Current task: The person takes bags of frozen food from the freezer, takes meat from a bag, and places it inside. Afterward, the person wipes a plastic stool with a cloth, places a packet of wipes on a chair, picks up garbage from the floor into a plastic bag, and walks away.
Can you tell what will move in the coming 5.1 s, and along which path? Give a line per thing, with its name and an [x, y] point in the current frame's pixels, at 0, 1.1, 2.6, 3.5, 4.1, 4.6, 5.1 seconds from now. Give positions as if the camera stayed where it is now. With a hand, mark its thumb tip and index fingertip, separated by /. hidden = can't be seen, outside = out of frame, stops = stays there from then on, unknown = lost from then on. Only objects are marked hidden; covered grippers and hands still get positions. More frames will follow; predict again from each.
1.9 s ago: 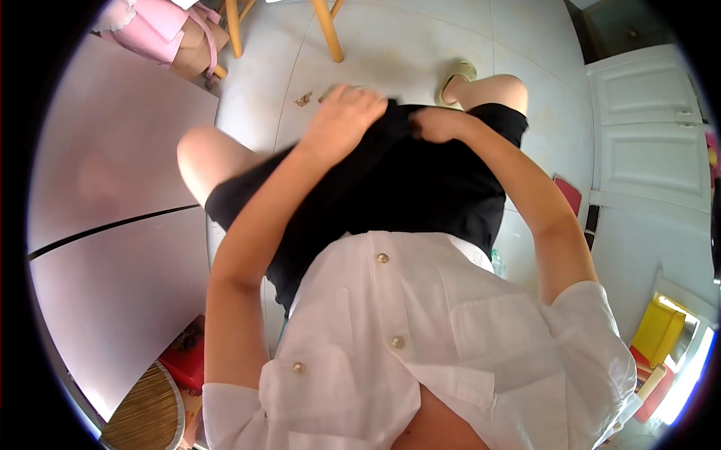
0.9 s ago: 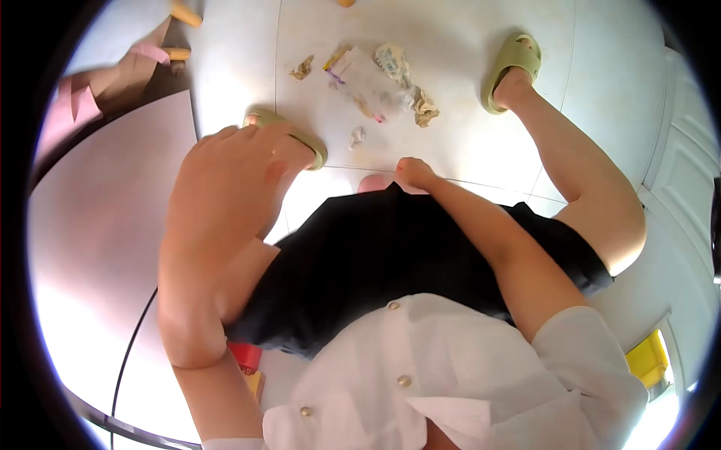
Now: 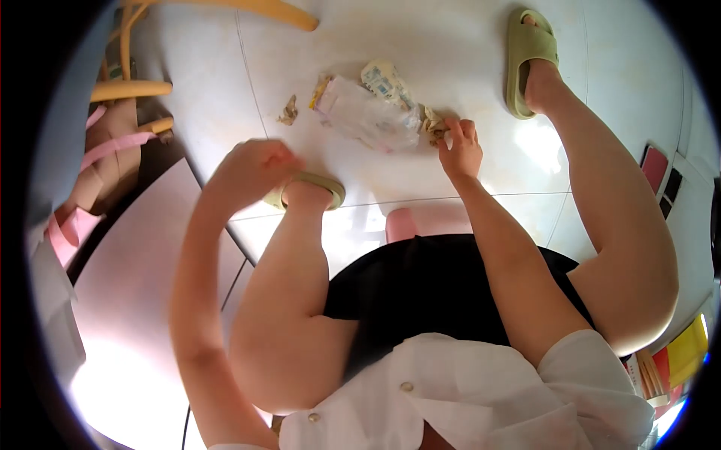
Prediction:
clear plastic bag with wrappers: [363, 116] [363, 116] [382, 122] [357, 125] [349, 131] [340, 126] [347, 125]
crumpled brown-stained tissue: [434, 125] [423, 81] [424, 72] [425, 88] [400, 105] [379, 106] [398, 30]
cream printed wrapper: [385, 83] [385, 83] [388, 92] [354, 117] [348, 114] [345, 110] [351, 112]
left hand: [298, 169]/[286, 172] [352, 144]/[361, 130] [356, 99]/[360, 92] [319, 133]/[316, 116] [315, 150]/[313, 154] [303, 125]/[302, 130] [303, 136]/[301, 138]
right hand: [446, 141]/[451, 126] [429, 89]/[436, 80] [426, 77]/[433, 74] [435, 97]/[437, 94] [409, 113]/[411, 111] [388, 114]/[392, 110] [408, 36]/[411, 26]

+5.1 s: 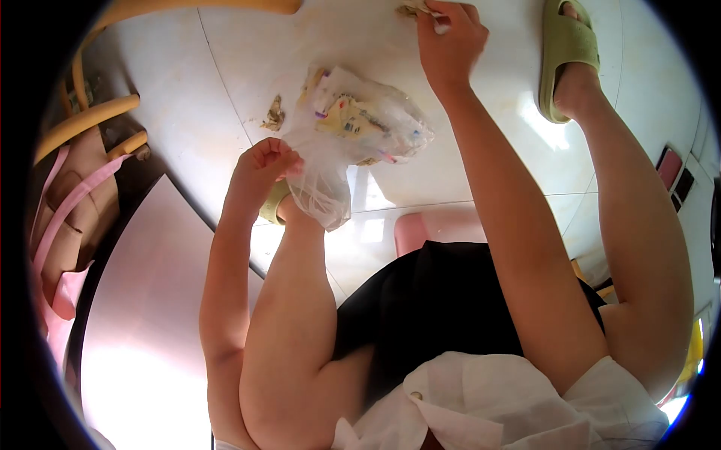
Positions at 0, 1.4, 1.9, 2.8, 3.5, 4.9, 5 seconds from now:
crumpled brown-stained tissue: [412, 9] [425, 102] [381, 119] [412, 103] [438, 112] [341, 61] [349, 83]
cream printed wrapper: [351, 117] [347, 119] [332, 120] [322, 116] stops
left hand: [293, 154]/[291, 155] [312, 151]/[308, 156] [330, 156]/[333, 138] [344, 171]/[336, 135] [342, 169]/[336, 135] [290, 189]/[286, 171] [307, 174]/[301, 157]
right hand: [424, 17]/[428, 3] [440, 109]/[432, 98] [396, 125]/[388, 117] [426, 108]/[425, 97] [441, 118]/[440, 114] [350, 54]/[337, 51] [358, 72]/[343, 69]

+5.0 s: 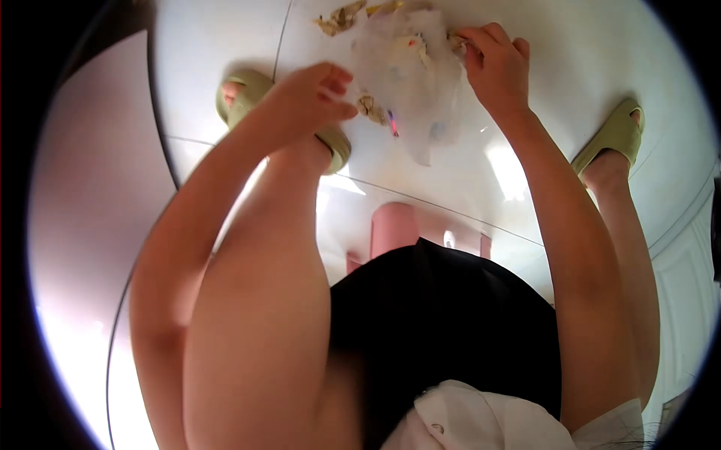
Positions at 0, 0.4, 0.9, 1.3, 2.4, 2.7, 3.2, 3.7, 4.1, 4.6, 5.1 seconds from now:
clear plastic bag with wrappers: [408, 81] [415, 89] [427, 85] [417, 83] [432, 102] [436, 91] [444, 89] [418, 35] [178, 47] [148, 77] [157, 74]
crumpled brown-stained tissue: [457, 45] [473, 73] [482, 93] hidden hidden hidden hidden hidden hidden hidden hidden
small crumpled brown tissue: [340, 18] [340, 18] [340, 18] [340, 18] [340, 18] [340, 18] [340, 18] [340, 18] [340, 18] [340, 18] [313, 23]
small crumpled brown tissue: [371, 109] [371, 109] [371, 109] [371, 109] [371, 109] [371, 109] [371, 109] [371, 109] [371, 109] [452, 77] hidden
left hand: [347, 111]/[343, 87] [367, 90]/[362, 57] [377, 106]/[399, 97] [383, 94]/[385, 88] [425, 64]/[427, 64] [400, 76]/[405, 66] [404, 92]/[420, 79] [352, 37]/[374, 34] [112, 66]/[151, 23] [88, 93]/[117, 50] unknown
right hand: [474, 42]/[464, 28] [475, 91]/[474, 68] [480, 112]/[479, 95] [445, 100]/[448, 80] [467, 138]/[462, 136] [488, 120]/[477, 118] [517, 111]/[505, 104] [565, 64]/[542, 60] [454, 85]/[457, 73] [449, 87]/[441, 83] [314, 24]/[297, 23]

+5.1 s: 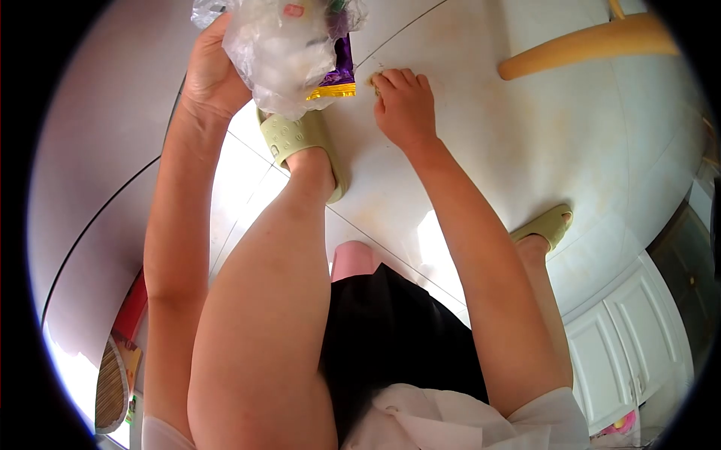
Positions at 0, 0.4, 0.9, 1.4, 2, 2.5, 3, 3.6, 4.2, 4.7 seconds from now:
clear plastic bag with wrappers: [284, 56] [282, 56] [280, 56] [301, 59] [330, 65] [331, 69] [334, 71] [342, 83] [349, 94] [363, 102]
small crumpled brown tissue: [376, 83] [423, 139] [407, 100] [419, 61] [438, 78] [434, 64] [434, 175] [439, 187] [435, 207] hidden
right hand: [389, 94]/[379, 86] [428, 142]/[421, 135] [424, 108]/[410, 103] [434, 73]/[425, 69] [445, 74]/[442, 65] [442, 61]/[440, 61] [444, 168]/[437, 169] [447, 183]/[440, 182] [444, 205]/[439, 204] [403, 215]/[402, 211]

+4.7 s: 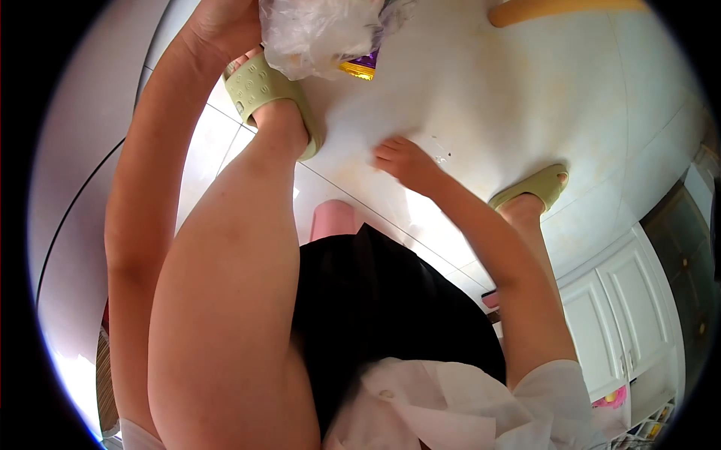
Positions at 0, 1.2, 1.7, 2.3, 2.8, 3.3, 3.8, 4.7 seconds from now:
clear plastic bag with wrappers: [324, 34] [333, 44] [337, 45] [354, 39] [341, 32] [331, 30] [334, 31] [337, 34]
small crumpled brown tissue: hidden [405, 234] [413, 198] [447, 205] [448, 98] [448, 100] [428, 108] [476, 88]
right hand: [384, 169]/[383, 164] [405, 233]/[408, 227] [416, 198]/[418, 197] [447, 204]/[452, 203] [457, 101]/[464, 97] [446, 113]/[465, 86] [431, 119]/[428, 109] [487, 93]/[488, 83]

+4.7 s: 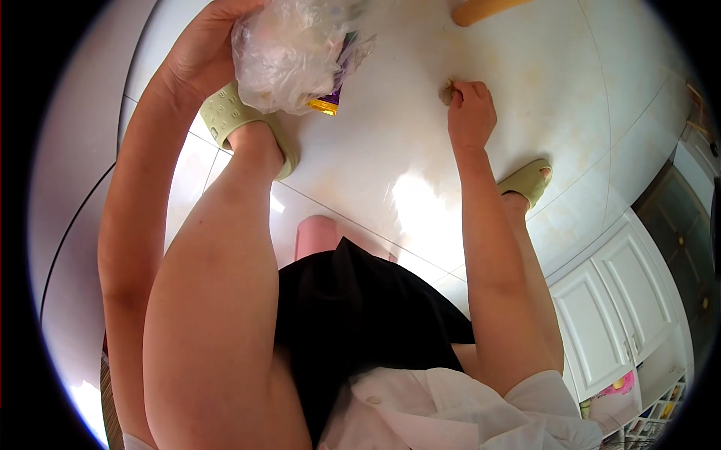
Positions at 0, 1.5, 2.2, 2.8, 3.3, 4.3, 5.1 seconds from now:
clear plastic bag with wrappers: [295, 54] hidden [606, 303] [612, 322] hidden hidden hidden
small crumpled brown tissue: [447, 91] [513, 310] [647, 327] [596, 278] [621, 378] [637, 373] hidden
right hand: [458, 95]/[459, 85] [511, 315]/[511, 305] [645, 336]/[651, 319] [601, 282]/[596, 268] [623, 382]/[621, 370] [640, 371]/[635, 371] unknown

